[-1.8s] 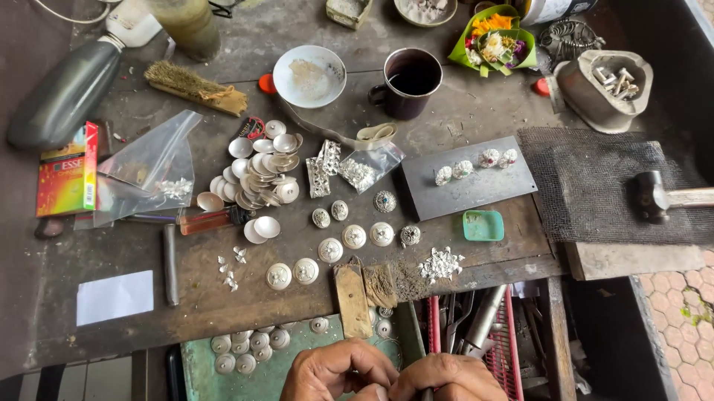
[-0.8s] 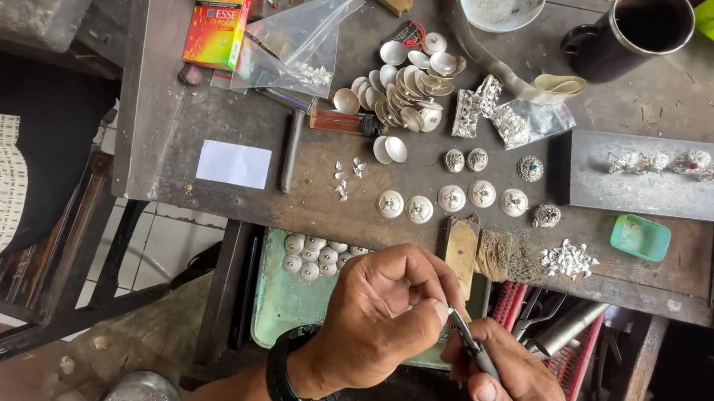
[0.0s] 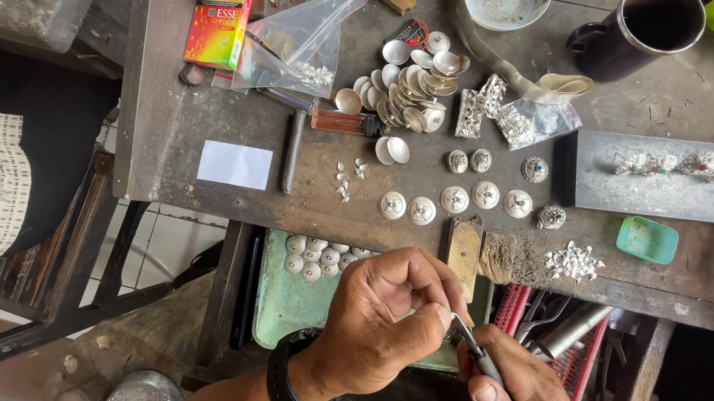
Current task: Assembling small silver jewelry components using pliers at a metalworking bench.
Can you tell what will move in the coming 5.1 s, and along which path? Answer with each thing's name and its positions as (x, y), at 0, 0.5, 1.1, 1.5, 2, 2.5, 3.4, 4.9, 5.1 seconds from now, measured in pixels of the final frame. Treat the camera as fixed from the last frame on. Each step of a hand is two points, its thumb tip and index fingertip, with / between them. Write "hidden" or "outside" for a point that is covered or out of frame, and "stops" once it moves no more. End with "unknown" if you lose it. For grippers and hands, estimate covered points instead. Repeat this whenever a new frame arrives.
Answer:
dark-handled pliers: (480, 355) (528, 379) (562, 383) (572, 381) (522, 346) (474, 354) (475, 353) hidden hidden
tiny silver piece: (453, 315) (467, 335) (465, 331) (464, 327) (462, 323) (448, 310) (449, 310) hidden hidden
left hand: (447, 312)/(436, 319) (458, 332)/(456, 338) (479, 372)/(476, 370) (481, 363)/(481, 358) (458, 325)/(452, 332) (440, 313)/(433, 320) (443, 311)/(433, 314) (503, 370)/(495, 366) (480, 360)/(490, 371)
right hand: (474, 375)/(459, 378) (471, 371)/(481, 381) (522, 380)/(496, 387) (489, 370)/(497, 361) (491, 380)/(484, 370) (470, 381)/(453, 381) (464, 377)/(454, 379) unknown

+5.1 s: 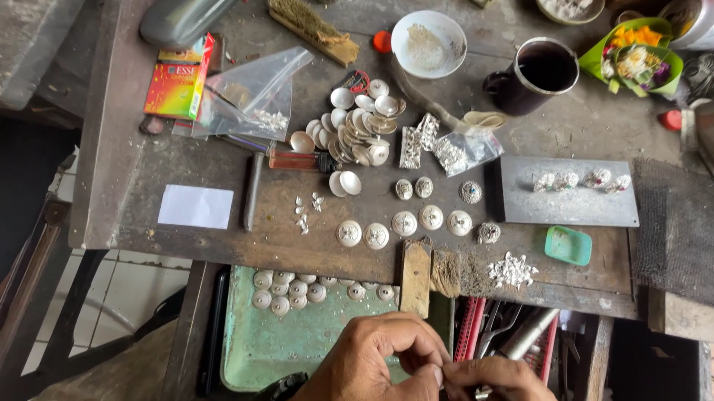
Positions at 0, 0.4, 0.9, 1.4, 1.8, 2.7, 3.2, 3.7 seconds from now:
dark-handled pliers: hidden (448, 364) (434, 367) (436, 368) (440, 369) (514, 377) (524, 386) (512, 389)
tiny silver piece: hidden (408, 338) (406, 329) (407, 328) (408, 328) (430, 368) (438, 370) (441, 364)
left hand: (429, 369)/(438, 379) (401, 335)/(401, 341) (396, 329)/(388, 335) (396, 331)/(389, 336) (395, 330)/(389, 335) (421, 357)/(436, 370) (430, 359)/(437, 375) (436, 362)/(437, 366)
right hand: outside/(454, 380) (438, 391)/outside (424, 391)/(411, 396) (425, 392)/(418, 389) (424, 392)/(424, 389) (458, 384)/outside (457, 378)/outside (447, 383)/(467, 389)

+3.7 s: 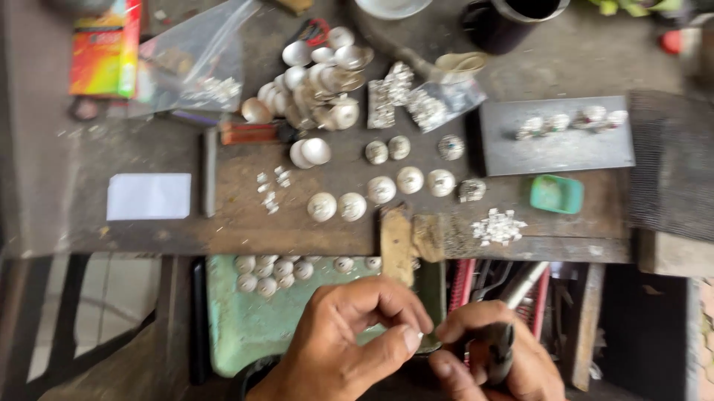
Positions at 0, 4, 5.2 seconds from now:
dark-handled pliers: (499, 351) hidden (500, 337)
tiny silver piece: (421, 335) hidden (439, 316)
left hand: (415, 334)/(418, 337) (279, 212)/(266, 215) (427, 316)/(429, 313)

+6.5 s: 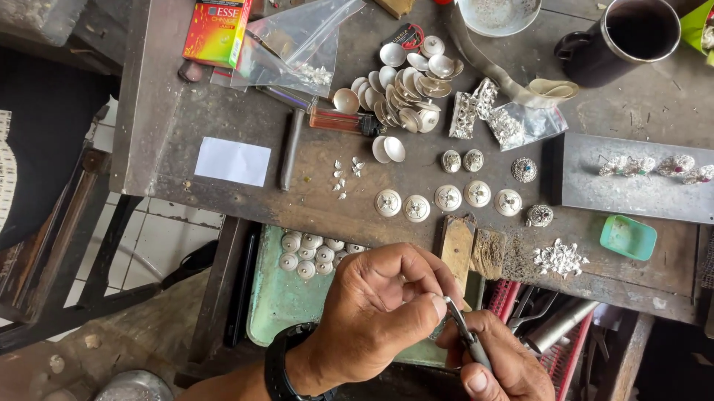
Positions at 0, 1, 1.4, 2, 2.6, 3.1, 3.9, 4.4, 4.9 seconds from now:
dark-handled pliers: (472, 342) (471, 344) (471, 347) (547, 364) (539, 395) (479, 346) (475, 350) (522, 375) (540, 384)
tiny silver piece: (446, 299) (446, 302) (448, 306) (473, 336) (465, 323) (456, 311) (450, 309) (469, 337) (486, 366)
left hand: (443, 303)/(433, 310) (444, 305)/(432, 312) (448, 309)/(436, 314) (459, 340)/(458, 345) (471, 356)/(481, 364) (451, 312)/(446, 316) (454, 312)/(440, 317) (460, 333)/(460, 339) (474, 364)/(476, 372)
right hand: (468, 364)/(444, 354) (462, 367)/(451, 360) (460, 369)/(455, 369) (485, 361)/(488, 360) (477, 363)/(486, 373) (480, 378)/(466, 387) (468, 375)/(454, 378) (466, 374)/(475, 380) (479, 375)/(486, 366)

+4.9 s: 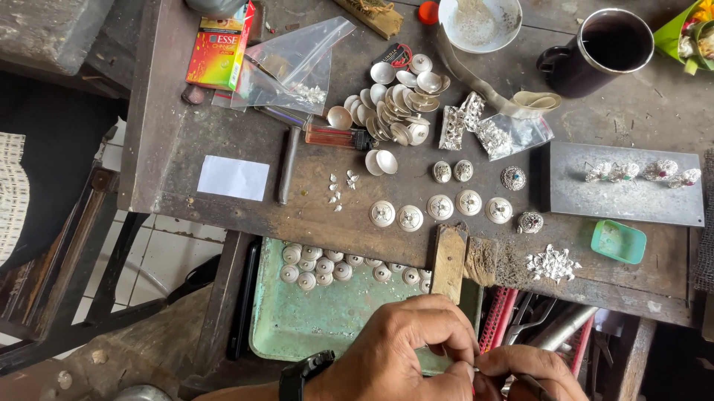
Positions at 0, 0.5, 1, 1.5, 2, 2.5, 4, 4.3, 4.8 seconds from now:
dark-handled pliers: (531, 387) (528, 380) (498, 351) (464, 353) stops
tiny silver piece: (475, 370) (462, 350) (447, 327) (433, 315) (432, 319) (433, 320) (433, 315) stops
left hand: (461, 366)/(463, 374) (449, 358)/(453, 353) (442, 328)/(439, 332) (425, 316)/(417, 323) (426, 320)/(419, 326) (426, 320)/(417, 326) (427, 316)/(422, 323) stops
right hand: (472, 379)/(478, 370) (485, 363)/(468, 364) (466, 373)/(465, 372) (461, 382)/(431, 369) (458, 384)/(434, 380) (462, 384)/(435, 375) (461, 379)/(448, 386) (454, 380)/(442, 384) (452, 380)/(443, 379)

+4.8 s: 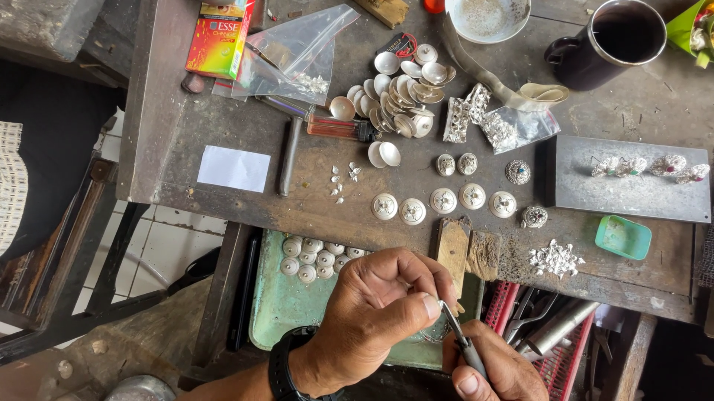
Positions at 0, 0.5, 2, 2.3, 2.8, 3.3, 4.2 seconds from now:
dark-handled pliers: (467, 346) (467, 349) (611, 369) outside (704, 273) (666, 315) (668, 357)
left hand: (436, 305)/(429, 311) (438, 307)/(431, 313) (483, 354)/(502, 355) (495, 365)/(499, 360) (495, 360)/(482, 366) (411, 268)/(401, 270) (371, 256)/(383, 255)
right hand: (457, 372)/(447, 371) (455, 371)/(449, 369) (559, 346)/(574, 368) (637, 280)/(652, 301) (629, 282)/(661, 322) (602, 314)/(630, 363) (609, 339)/outside

